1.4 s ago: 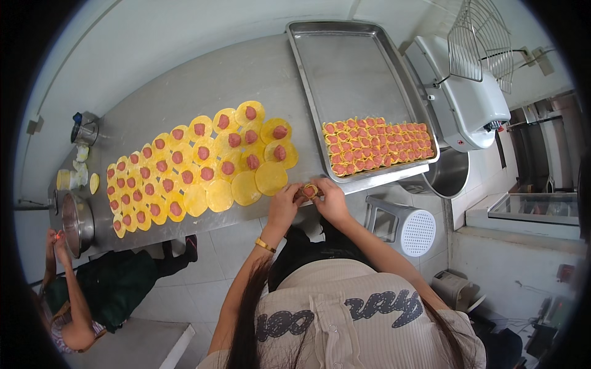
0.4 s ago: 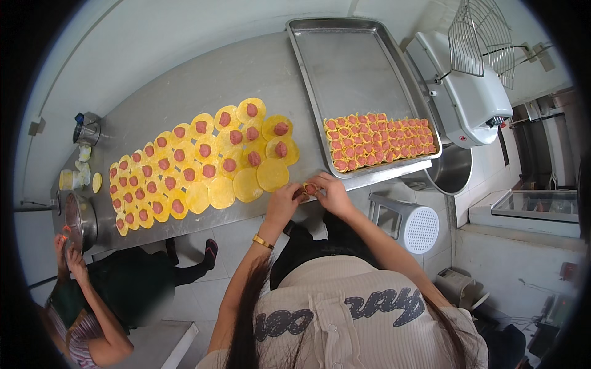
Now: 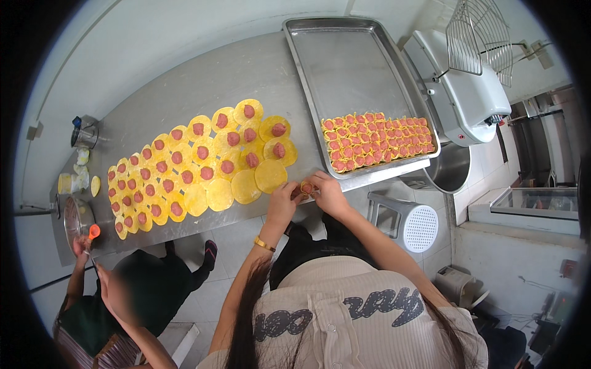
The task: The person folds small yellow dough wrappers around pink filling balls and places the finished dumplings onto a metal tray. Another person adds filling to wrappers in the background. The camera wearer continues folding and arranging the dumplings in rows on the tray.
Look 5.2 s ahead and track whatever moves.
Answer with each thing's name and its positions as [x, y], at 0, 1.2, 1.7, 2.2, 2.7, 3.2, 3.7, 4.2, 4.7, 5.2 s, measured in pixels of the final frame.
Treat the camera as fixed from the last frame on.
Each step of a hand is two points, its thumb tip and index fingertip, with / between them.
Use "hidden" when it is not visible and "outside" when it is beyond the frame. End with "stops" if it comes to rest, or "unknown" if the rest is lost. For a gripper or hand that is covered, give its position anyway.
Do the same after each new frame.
yellow dumpling wrapper with pink filling: [307, 188] [301, 186] [300, 189] [394, 107] [385, 114] stops
left hand: [302, 197]/[300, 186] [291, 186]/[295, 185] [292, 177]/[302, 174] [287, 174]/[303, 172] [276, 197]/[291, 188] [297, 196]/[308, 188] [298, 196]/[307, 189] [276, 206]/[286, 197] [242, 246]/[245, 236] [233, 209]/[241, 199]
right hand: [312, 194]/[306, 180] [309, 191]/[302, 179] [306, 195]/[296, 179] [385, 113]/[386, 105] [379, 120]/[374, 118] [384, 121]/[375, 120] [389, 117]/[377, 116] [367, 93]/[358, 89] [262, 108]/[264, 104] [264, 99]/[265, 101]

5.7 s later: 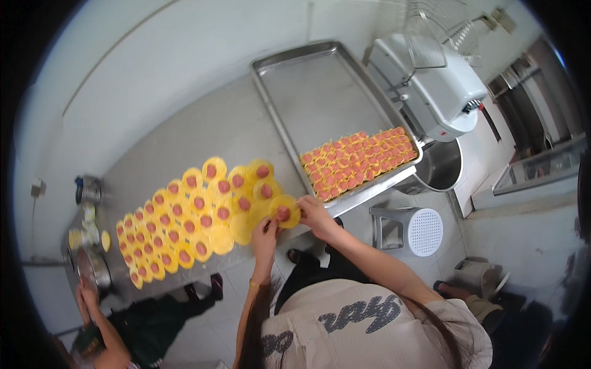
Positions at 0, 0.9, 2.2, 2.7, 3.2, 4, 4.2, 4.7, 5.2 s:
yellow dumpling wrapper with pink filling: [284, 213] [290, 219] [293, 225] [295, 225] [296, 226] [296, 224] stops
left hand: [274, 220]/[276, 216] [288, 224]/[286, 220] [301, 231]/[290, 219] [298, 231]/[292, 222] [301, 230]/[293, 224] [300, 228]/[292, 220] stops
right hand: [294, 203]/[292, 203] [302, 217]/[300, 210] [302, 220]/[296, 215] [306, 224]/[298, 218] [308, 225]/[297, 217] [309, 223]/[296, 216] [312, 222]/[300, 214] [309, 221]/[302, 213] [308, 220]/[296, 212]

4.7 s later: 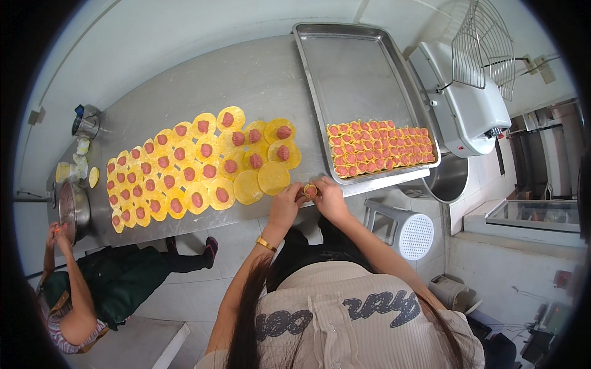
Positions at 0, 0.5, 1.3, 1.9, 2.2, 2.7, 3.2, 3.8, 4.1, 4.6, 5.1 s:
yellow dumpling wrapper with pink filling: [309, 190] [307, 190] [308, 187] [300, 188] [357, 143] [396, 122] [399, 124] [397, 123] [397, 124] hidden hidden
left hand: [307, 198]/[302, 187] [305, 198]/[299, 188] [302, 196]/[299, 188] [295, 198]/[295, 191] [287, 206]/[286, 201] [295, 222]/[293, 217] [316, 223]/[314, 218] [311, 226]/[308, 220] [301, 226]/[299, 221] [283, 233]/[280, 227] [267, 241]/[263, 234]
right hand: [316, 195]/[311, 185] [316, 194]/[307, 182] [316, 189]/[308, 180] [304, 191]/[298, 184] [351, 153]/[346, 141] [390, 127]/[382, 122] [391, 130]/[384, 128] [395, 127]/[384, 126] [394, 125]/[381, 123] [376, 106]/[368, 98] [240, 116]/[243, 111]

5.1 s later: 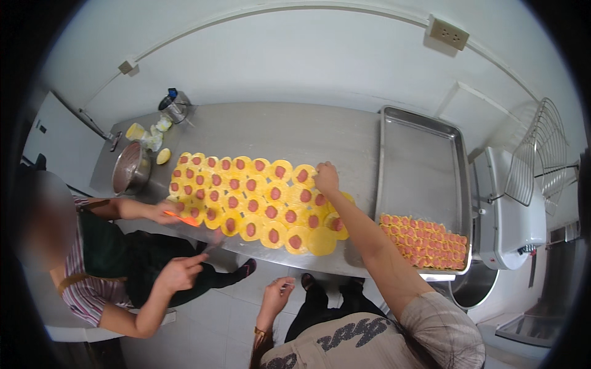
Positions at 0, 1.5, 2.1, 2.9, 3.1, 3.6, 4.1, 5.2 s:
yellow dumpling wrapper with pink filling: [303, 175] [330, 259] [330, 254] [338, 265] [341, 263] [343, 259] stops
left hand: [293, 287]/[292, 280] [316, 263]/[319, 253] [322, 256]/[322, 253] [334, 270]/[332, 261] [336, 268]/[334, 258] [337, 266]/[334, 258] [339, 266]/[335, 259] [338, 261]/[338, 253]
right hand: [314, 174]/[317, 170] [338, 263]/[336, 256] [337, 259]/[338, 253] [346, 264]/[342, 256] [347, 263]/[343, 254] [350, 262]/[345, 253] stops

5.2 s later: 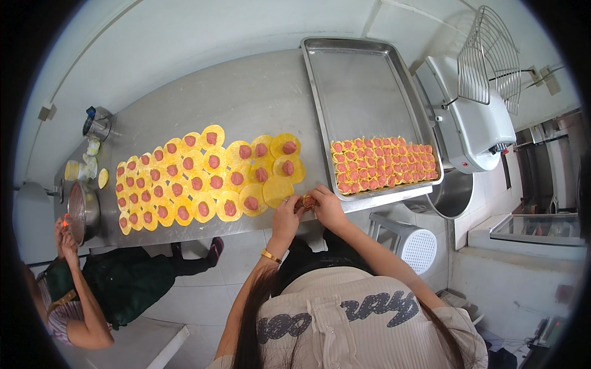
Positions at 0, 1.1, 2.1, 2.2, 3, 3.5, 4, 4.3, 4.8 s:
yellow dumpling wrapper with pink filling: [307, 201] [406, 139] [407, 138] [406, 138] hidden hidden [408, 141] stops
yellow dumpling wrapper with pink filling: [211, 137] [211, 137] [211, 137] [211, 137] [216, 139] [238, 139] [302, 204] [302, 204] [298, 200]
left hand: [304, 208]/[300, 199] [304, 239]/[300, 233] [306, 240]/[303, 236] [300, 242]/[296, 237] [250, 261]/[247, 258] [232, 189]/[236, 183] [289, 208]/[289, 203] [294, 209]/[295, 201] [292, 208]/[288, 203]
right hand: [315, 206]/[307, 193] [402, 144]/[395, 138] [409, 141]/[400, 135] [409, 138]/[399, 132] [223, 129]/[226, 125] [256, 128]/[248, 130] [314, 202]/[312, 199] [310, 208]/[307, 200] [307, 206]/[306, 198]

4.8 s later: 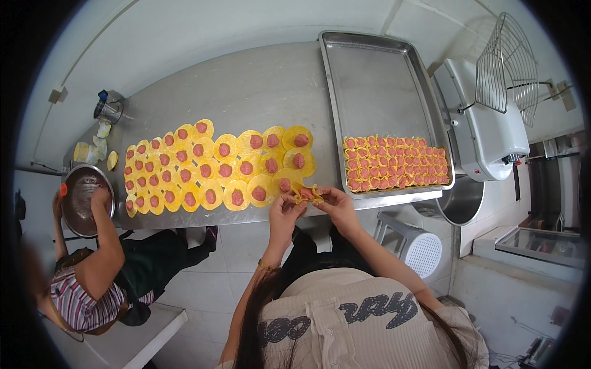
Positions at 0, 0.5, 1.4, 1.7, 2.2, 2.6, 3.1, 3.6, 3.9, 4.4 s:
yellow dumpling wrapper with pink filling: [307, 194] [312, 200] [312, 206] [312, 207] [311, 205] [313, 205] [313, 205] [315, 203] stops
left hand: [300, 201]/[297, 196] [304, 205]/[302, 202] [306, 214]/[302, 211] [305, 215]/[302, 212] [309, 211]/[304, 202] [312, 212]/[307, 202] [312, 212]/[308, 202] [313, 210]/[308, 202] [315, 210]/[307, 203] [311, 207]/[309, 195]
right hand: [316, 200]/[315, 192] [318, 210]/[320, 194] [327, 211]/[322, 194] [321, 215]/[316, 196] [323, 206]/[314, 195] [321, 205]/[314, 197] [321, 207]/[314, 196] [324, 205]/[317, 196] [320, 205]/[314, 194] [327, 202]/[319, 191]

